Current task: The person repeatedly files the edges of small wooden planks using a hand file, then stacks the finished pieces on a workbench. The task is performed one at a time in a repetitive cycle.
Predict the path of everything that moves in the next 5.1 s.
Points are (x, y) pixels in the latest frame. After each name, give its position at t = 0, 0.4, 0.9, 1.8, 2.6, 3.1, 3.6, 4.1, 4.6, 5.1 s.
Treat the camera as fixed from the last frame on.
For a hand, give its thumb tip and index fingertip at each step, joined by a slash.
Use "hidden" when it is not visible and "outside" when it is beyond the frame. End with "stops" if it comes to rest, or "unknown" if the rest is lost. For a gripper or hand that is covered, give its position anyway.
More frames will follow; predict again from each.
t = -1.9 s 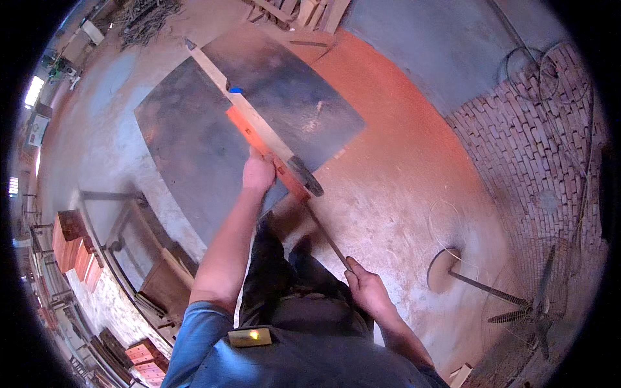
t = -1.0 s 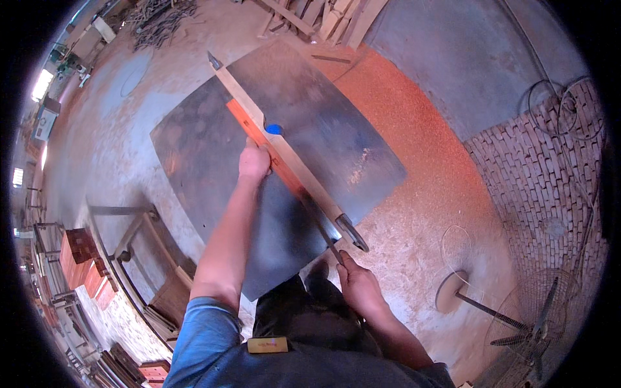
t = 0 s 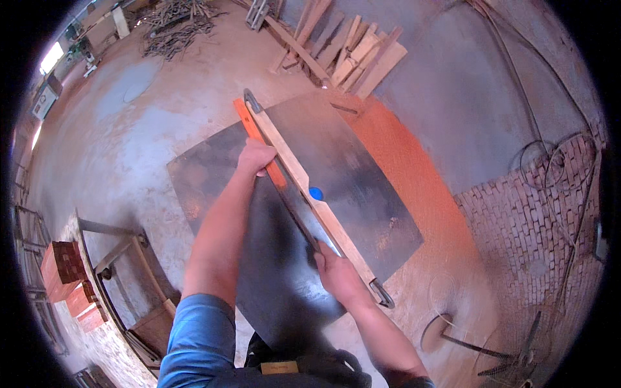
long dark file-like stick: (299, 221) (326, 270) (324, 262) (172, 289) (194, 289) (198, 298) (325, 322) (403, 330) (381, 332) (374, 323)
reddish wooden plank: (259, 142) (215, 213) (156, 352) outside stops
reddish wooden plank: hidden hidden hidden hidden (86, 301) (79, 324) (185, 346) (348, 286) (345, 266) (332, 250)
left hand: (270, 151)/(262, 153) (229, 228)/(230, 212) (174, 347)/(169, 341) outside (91, 292)/(93, 303) (95, 326)/(92, 310) (203, 345)/(193, 321) (345, 290)/(339, 280) (342, 269)/(329, 266) (330, 256)/(320, 253)
right hand: (318, 256)/(320, 243) (349, 307)/(350, 295) (354, 292)/(351, 279) (199, 314)/(197, 301) (216, 324)/(221, 310) (226, 332)/(229, 316) (351, 351)/(349, 336) (406, 363)/(410, 350) (393, 362)/(394, 349) (387, 353)/(388, 339)

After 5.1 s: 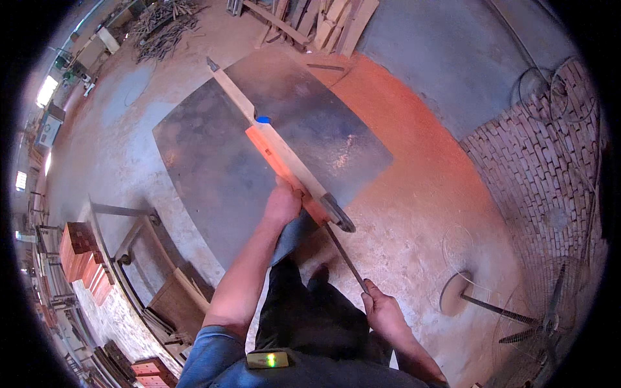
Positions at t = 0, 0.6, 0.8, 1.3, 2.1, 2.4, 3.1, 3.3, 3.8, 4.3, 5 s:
long dark file-like stick: (346, 258) (306, 204) (295, 191) (265, 152) (303, 201) (270, 219) (164, 243) (164, 243) (159, 246) (186, 244) (195, 244)
reddish wooden plank: (286, 176) (253, 137) (249, 128) (229, 101) (139, 241) (137, 326) (159, 379) stops
left hand: (295, 188)/(285, 187) (263, 149)/(256, 147) (256, 138)/(250, 136) (235, 111)/(237, 114) (150, 256)/(151, 245) (146, 334)/(147, 334) (160, 373)/(163, 375) (160, 376)/(163, 378) (116, 304)/(118, 305) (101, 262)/(110, 271) (102, 287)/(101, 276)
right hand: (364, 296)/(367, 280) (327, 244)/(330, 233) (316, 230)/(320, 219) (281, 186)/(286, 178) (330, 236)/(330, 222) (303, 246)/(302, 233) (181, 257)/(183, 247) (180, 257)/(182, 249) (169, 263)/(172, 252) (195, 269)/(202, 256) (216, 271)/(217, 257)

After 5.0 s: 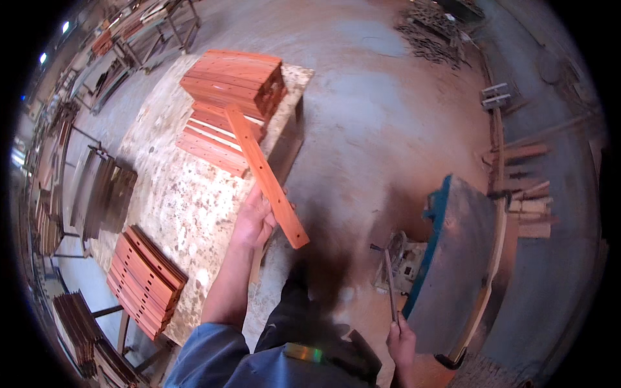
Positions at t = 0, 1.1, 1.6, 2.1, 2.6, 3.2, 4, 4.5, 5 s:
long dark file-like stick: (390, 284) (417, 383) (422, 374) (433, 363) (451, 335) (471, 296) (434, 333) (423, 305) (386, 257)
reddish wooden plank: (265, 178) (455, 316) (457, 314) (463, 299) (475, 272) (483, 231) (387, 262) (178, 261) (152, 256)
left hand: (270, 199)/(274, 179) (446, 323)/(443, 314) (447, 322)/(445, 311) (455, 305)/(452, 296) (467, 277)/(463, 270) (477, 236)/(471, 232) (369, 275)/(373, 260) (185, 265)/(182, 265) (157, 266)/(154, 258)
right hand: (393, 325)/(398, 314) outside outside (422, 386)/(424, 379) (439, 362)/(440, 356) (460, 321)/(461, 315) (423, 362)/(425, 353) (423, 336)/(424, 326) (398, 296)/(398, 286)

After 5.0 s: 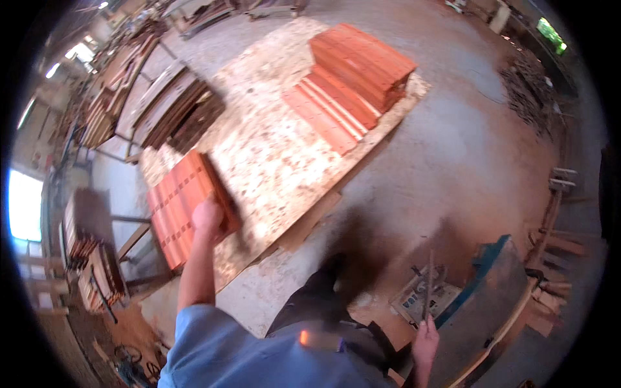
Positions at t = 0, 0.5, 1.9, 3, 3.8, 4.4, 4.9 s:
long dark file-like stick: (430, 283) (426, 282) (430, 309) (415, 355) outside outside outside
red and pale two-tone wooden plank: hidden (340, 100) (337, 102) (430, 243) (425, 383) (436, 356) (441, 352)
left hand: (211, 203)/(211, 195) (208, 204)/(204, 196) (346, 108)/(351, 100) (444, 275)/(452, 242) outside (440, 367)/(444, 355) (448, 362)/(450, 354)
right hand: (424, 322)/(427, 313) (419, 319)/(421, 312) (418, 339)/(419, 333) (395, 384)/(402, 377) outside outside outside

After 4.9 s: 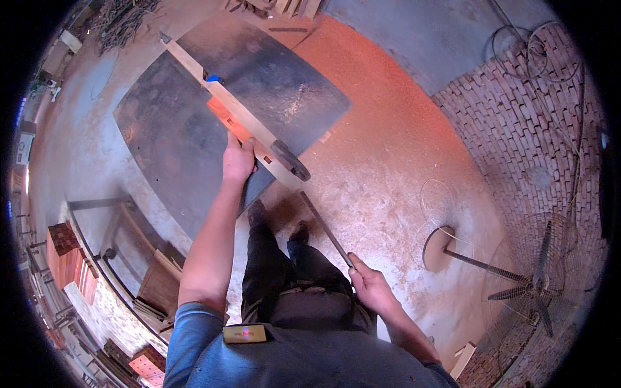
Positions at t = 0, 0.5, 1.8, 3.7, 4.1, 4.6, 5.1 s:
long dark file-like stick: (326, 228) (316, 214) (228, 125) (132, 226) (137, 230) (172, 231) (180, 229)
red and pale two-tone wooden plank: (254, 144) (249, 137) (194, 79) outside outside stops
left hand: (251, 139)/(243, 136) (246, 133)/(232, 129) (189, 74)/(186, 77) outside (164, 387)/outside (99, 272)/(108, 282) (99, 287)/(98, 283)
right hand: (350, 272)/(351, 255) (340, 256)/(341, 239) (244, 156)/(251, 146) (150, 236)/(152, 227) (155, 244)/(155, 235) (188, 260)/(193, 249) (200, 256)/(202, 246)

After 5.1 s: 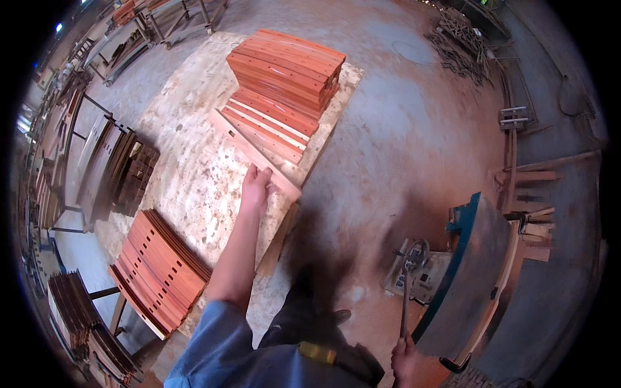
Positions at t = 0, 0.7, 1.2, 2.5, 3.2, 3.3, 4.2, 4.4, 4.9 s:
long dark file-like stick: (405, 306) (422, 351) (420, 386) (435, 369) (464, 333) (467, 327) (474, 319) (470, 300) (415, 304)
pale pink wooden plank: (255, 155) (416, 320) (459, 348) (475, 323) (493, 280) (494, 274) (499, 278) (471, 305) (297, 321)
left hand: (268, 167)/(268, 160) (394, 320)/(401, 293) (440, 348)/(447, 337) (464, 321)/(460, 316) (483, 281)/(478, 275) (484, 275)/(480, 269) (481, 281)/(483, 274) (443, 311)/(450, 296) (294, 311)/(289, 302)
right hand: (401, 341)/(401, 333) (411, 380)/(416, 370) outside outside/(423, 384) (452, 357)/(452, 351) (455, 351)/(455, 346) (451, 346)/(449, 346) (441, 338)/(441, 335) (402, 343)/(401, 338)

